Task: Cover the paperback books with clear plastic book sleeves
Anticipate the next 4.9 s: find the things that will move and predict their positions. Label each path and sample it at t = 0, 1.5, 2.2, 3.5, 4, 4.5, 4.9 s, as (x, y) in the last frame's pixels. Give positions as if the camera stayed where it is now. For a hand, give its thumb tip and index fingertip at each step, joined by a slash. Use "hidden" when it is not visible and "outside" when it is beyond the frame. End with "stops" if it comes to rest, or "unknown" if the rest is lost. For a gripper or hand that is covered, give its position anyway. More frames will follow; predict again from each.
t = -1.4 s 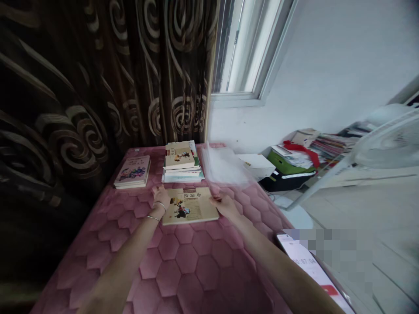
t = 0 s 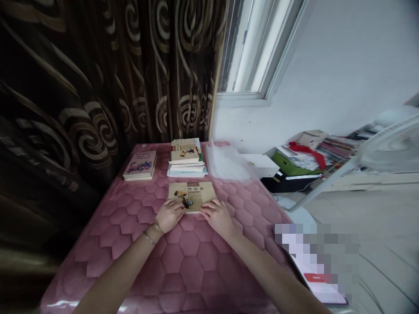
left hand: (184, 212)/(184, 215) (166, 212)/(168, 216) (167, 214)/(168, 215) (179, 207)/(169, 203) (173, 207)/(169, 201) (174, 175)/(173, 176) (183, 186)/(181, 177)
right hand: (201, 211)/(201, 213) (220, 209)/(217, 212) (220, 210)/(217, 211) (203, 193)/(200, 185) (200, 190)/(202, 186) (204, 197)/(204, 195) (202, 207)/(202, 208)

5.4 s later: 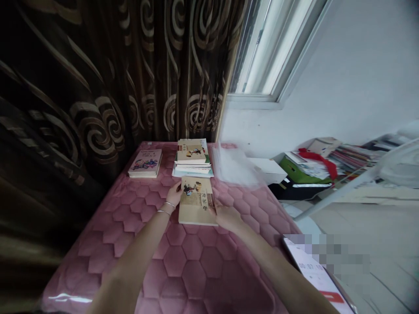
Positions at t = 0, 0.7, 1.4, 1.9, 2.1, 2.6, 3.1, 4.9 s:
left hand: (185, 189)/(185, 181) (183, 197)/(185, 191) (197, 223)/(197, 225) (180, 222)/(184, 224) (180, 223)/(185, 223) (182, 216)/(180, 222) (188, 206)/(184, 207) unknown
right hand: (210, 208)/(211, 200) (216, 212)/(210, 202) (197, 224)/(197, 224) (216, 222)/(214, 225) (216, 222)/(214, 226) (218, 215)/(216, 219) (214, 215)/(211, 213) (209, 194)/(208, 197)

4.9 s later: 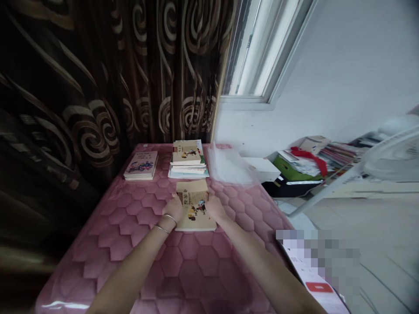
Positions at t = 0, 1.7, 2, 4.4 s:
beige illustrated paperback book: (194, 206) (200, 191) (197, 194) (180, 191)
right hand: (205, 194)/(204, 197) (211, 193)/(208, 191) (209, 199)/(207, 195) (196, 197)/(195, 197)

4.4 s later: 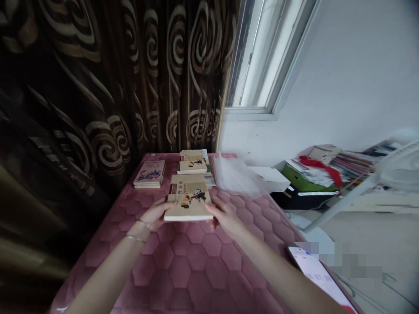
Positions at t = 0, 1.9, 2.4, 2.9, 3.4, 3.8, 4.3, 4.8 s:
beige illustrated paperback book: (189, 198) (150, 170) stops
left hand: (177, 207)/(177, 201) (138, 185)/(137, 180) (138, 185)/(137, 179) (137, 185)/(138, 180) (137, 186)/(137, 181) (142, 199)/(140, 192) (183, 221)/(185, 210) (183, 216)/(185, 208)
right hand: (204, 204)/(203, 205) (157, 176)/(158, 178) (161, 176)/(160, 178) (162, 180)/(159, 184) unknown

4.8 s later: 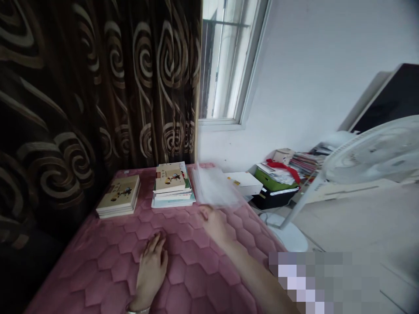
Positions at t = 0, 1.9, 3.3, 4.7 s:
clear plastic book sleeve: hidden (195, 263) (176, 269) (182, 261)
left hand: (162, 250)/(164, 237) (171, 251)/(167, 242) (151, 247)/(147, 241) (140, 255)/(135, 245)

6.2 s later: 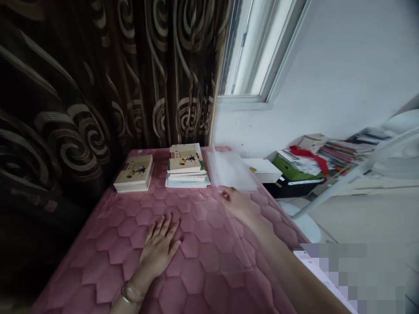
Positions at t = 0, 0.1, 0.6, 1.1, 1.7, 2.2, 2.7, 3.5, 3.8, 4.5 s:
clear plastic book sleeve: (200, 235) (200, 236) (201, 240) (201, 241) (188, 242) (186, 244) stops
beige illustrated paperback book: (185, 160) (185, 160) (183, 159) (182, 159) (216, 214) (216, 235) stops
left hand: (177, 240)/(178, 222) (177, 241)/(179, 222) (178, 242)/(179, 223) (178, 242)/(178, 222) (179, 242)/(178, 223) (178, 242)/(178, 223) (202, 278)/(194, 232) (199, 285)/(196, 237) stops
right hand: (219, 195)/(216, 189) (207, 173)/(206, 173) unknown

